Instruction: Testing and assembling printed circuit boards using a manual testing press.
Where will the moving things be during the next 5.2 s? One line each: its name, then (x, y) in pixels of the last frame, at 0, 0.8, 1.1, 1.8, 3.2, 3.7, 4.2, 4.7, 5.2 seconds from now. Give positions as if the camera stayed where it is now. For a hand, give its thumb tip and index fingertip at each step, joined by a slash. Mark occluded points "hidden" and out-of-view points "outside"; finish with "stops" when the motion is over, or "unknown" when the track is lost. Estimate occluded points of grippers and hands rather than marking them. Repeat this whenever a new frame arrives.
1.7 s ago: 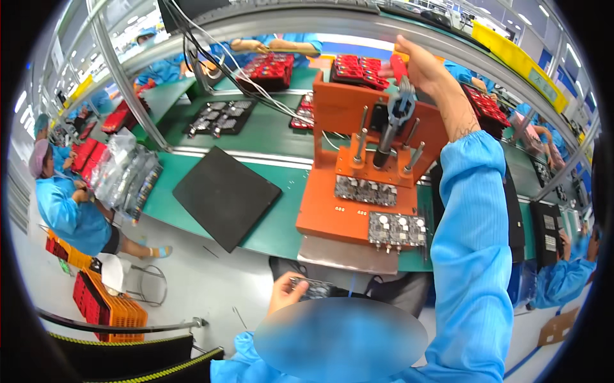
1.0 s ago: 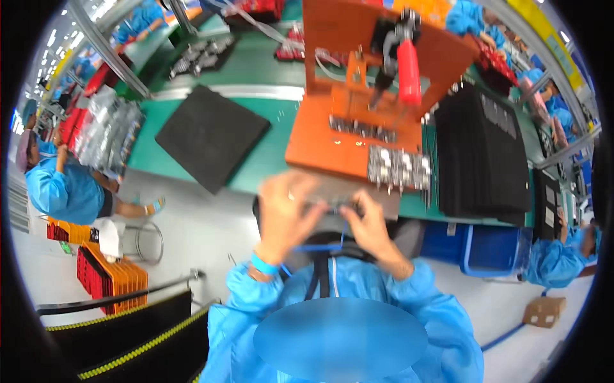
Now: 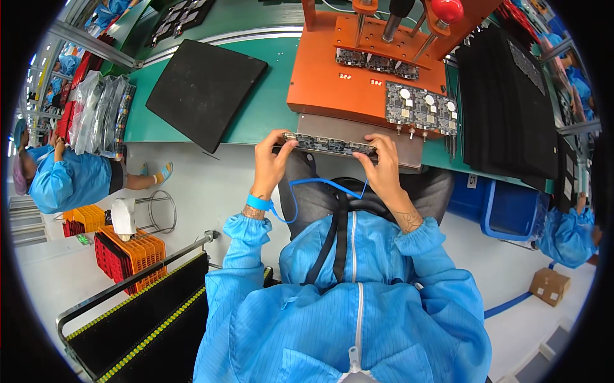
red-handled press lever: (447, 9) (447, 9) (447, 9) (447, 9) (447, 9) (447, 9) (447, 9) outside hidden
circuit board panel: (328, 146) (328, 138) (325, 163) (460, 199) (552, 116) (573, 130) (542, 149) hidden hidden
black foam sheet: (516, 103) (516, 103) (516, 103) (516, 103) (536, 113) (560, 123) (552, 147) stops
circuit board panel: (528, 67) (528, 67) (528, 67) (528, 67) (528, 67) (558, 77) (541, 117) hidden hidden
left hand: (294, 141)/(292, 135) (300, 125)/(290, 135) (294, 155)/(288, 144) (423, 206)/(422, 202) (526, 152)/(529, 122) (503, 165)/(507, 132) (434, 165)/(428, 151) (361, 175)/(351, 180) (317, 75)/(318, 73)
right hand: (357, 154)/(369, 148) (358, 137)/(368, 136) (359, 158)/(366, 156) (433, 233)/(438, 219) (567, 165)/(565, 158) (573, 167)/(574, 162) (508, 196)/(507, 194) outside outside

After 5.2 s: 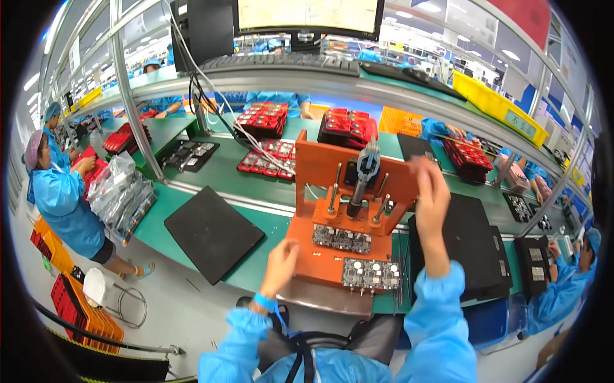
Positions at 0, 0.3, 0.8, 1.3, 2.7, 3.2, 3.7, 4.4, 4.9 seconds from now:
circuit board panel: (342, 238) (340, 231) (332, 248) (290, 300) (292, 320) (297, 311) (306, 287) (301, 295) (304, 286)
circuit board panel: (370, 275) (365, 268) (384, 278) (341, 234) (343, 240) stops
left hand: (301, 246)/(301, 243) (321, 232)/(318, 229) (304, 261)/(307, 256) (256, 312)/(264, 307) (284, 306)/(290, 307) (296, 306)/(294, 304) (279, 280)/(278, 274) (280, 287)/(273, 287) (287, 274)/(274, 281)
right hand: (417, 172)/(409, 167) (372, 289)/(371, 263) (388, 299)/(387, 275) (350, 247)/(342, 231) (383, 98)/(382, 109) (323, 298)/(323, 278) (325, 295)/(335, 290) (322, 300)/(332, 301) (323, 287)/(333, 288)

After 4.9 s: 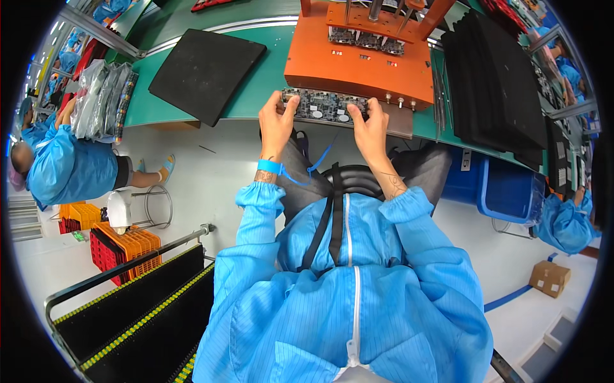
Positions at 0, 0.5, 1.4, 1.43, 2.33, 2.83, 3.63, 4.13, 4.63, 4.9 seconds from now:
circuit board panel: (324, 106) (313, 141) (561, 76) (557, 67) (512, 48) stops
circuit board panel: hidden hidden hidden hidden hidden hidden (262, 172) (420, 137) (409, 95) (410, 85)
circuit board panel: hidden hidden hidden hidden hidden hidden (268, 204) (340, 154) (349, 128) (324, 167)
left hand: (302, 94)/(287, 108) (285, 143)/(284, 121) (299, 125)/(299, 113) (295, 127)/(295, 115) (436, 150)/(429, 130) (302, 196)/(305, 190) (286, 228)/(254, 208) (293, 164)/(328, 138) (328, 97)/(345, 118) (309, 154)/(322, 154)
right hand: (349, 107)/(360, 109) (355, 150)/(356, 144) (556, 104)/(559, 98) (556, 95)/(559, 88) (470, 165)/(474, 158) (251, 361)/(238, 376) (318, 191)/(296, 190) (450, 125)/(413, 129) (435, 71)/(424, 92) (412, 71)/(424, 77)

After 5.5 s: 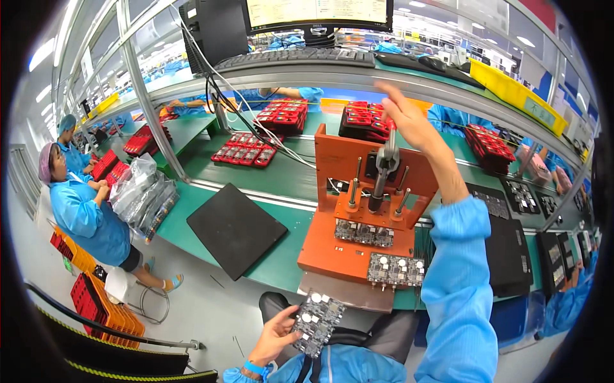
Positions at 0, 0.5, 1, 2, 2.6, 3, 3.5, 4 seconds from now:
red-handled press lever: (390, 117) (381, 109) hidden hidden hidden hidden hidden hidden
circuit board panel: (364, 234) (364, 234) (361, 230) (318, 301) (330, 306) (330, 308) (324, 314) (315, 307)
circuit board panel: (317, 324) (332, 298) (421, 269) (360, 229) stops
left hand: (302, 335)/(300, 309) (319, 295)/(340, 276) (340, 230)/(337, 226) (293, 315)/(289, 306) (304, 315)/(304, 309) (302, 316)/(305, 311) (295, 319)/(304, 315) (285, 314)/(292, 310)
right hand: (386, 111)/(380, 100) (347, 315)/(332, 286) (418, 306)/(419, 275) (366, 243)/(363, 223) (368, 242)/(365, 221) (369, 242)/(365, 222) (369, 241)/(366, 223) (365, 260)/(351, 249)

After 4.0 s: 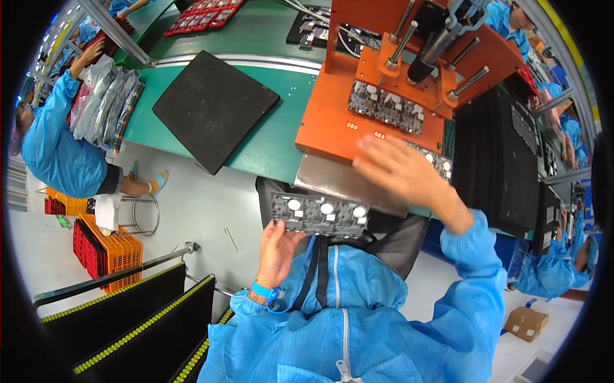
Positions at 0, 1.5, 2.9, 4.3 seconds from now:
circuit board panel: (320, 214) (330, 180) (351, 164) (520, 169)
left hand: (282, 222)/(291, 214) (298, 178)/(292, 166) (331, 171)/(313, 160) (401, 242)/(404, 226)
right hand: (393, 159)/(377, 142) (353, 194)/(361, 185) (363, 162)/(372, 152) (536, 203)/(536, 187)

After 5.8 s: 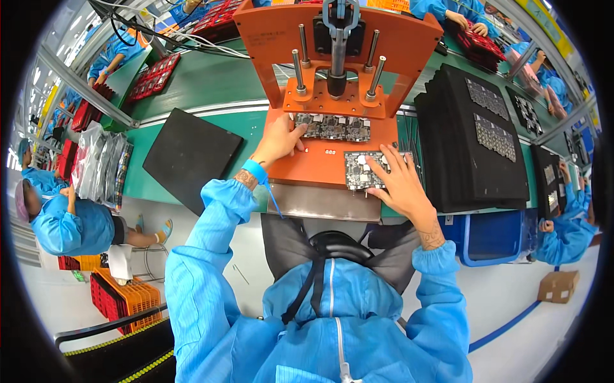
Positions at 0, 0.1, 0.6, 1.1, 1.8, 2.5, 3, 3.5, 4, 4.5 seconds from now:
circuit board panel: (379, 170) (379, 172) (373, 158) (330, 131) (327, 124) stops
circuit board panel: (331, 127) (331, 128) (328, 130) (292, 218) (321, 234) (323, 234) (310, 244) (308, 245) (300, 258) (293, 264)
left hand: (307, 126)/(301, 123) (305, 126)/(301, 122) (305, 146)/(306, 138) (272, 251)/(266, 241) (288, 251)/(296, 242) (289, 244)/(299, 237) (278, 246)/(289, 237) (275, 250)/(286, 240) (270, 245)/(284, 238) (276, 236)/(282, 239)
right hand: (372, 192)/(371, 159) (374, 194)/(372, 162) (375, 182)/(379, 146) (331, 155)/(326, 125) (326, 139)/(323, 111) (329, 142)/(323, 113) (330, 133)/(317, 115) (329, 133)/(317, 115) (321, 169)/(306, 145) outside

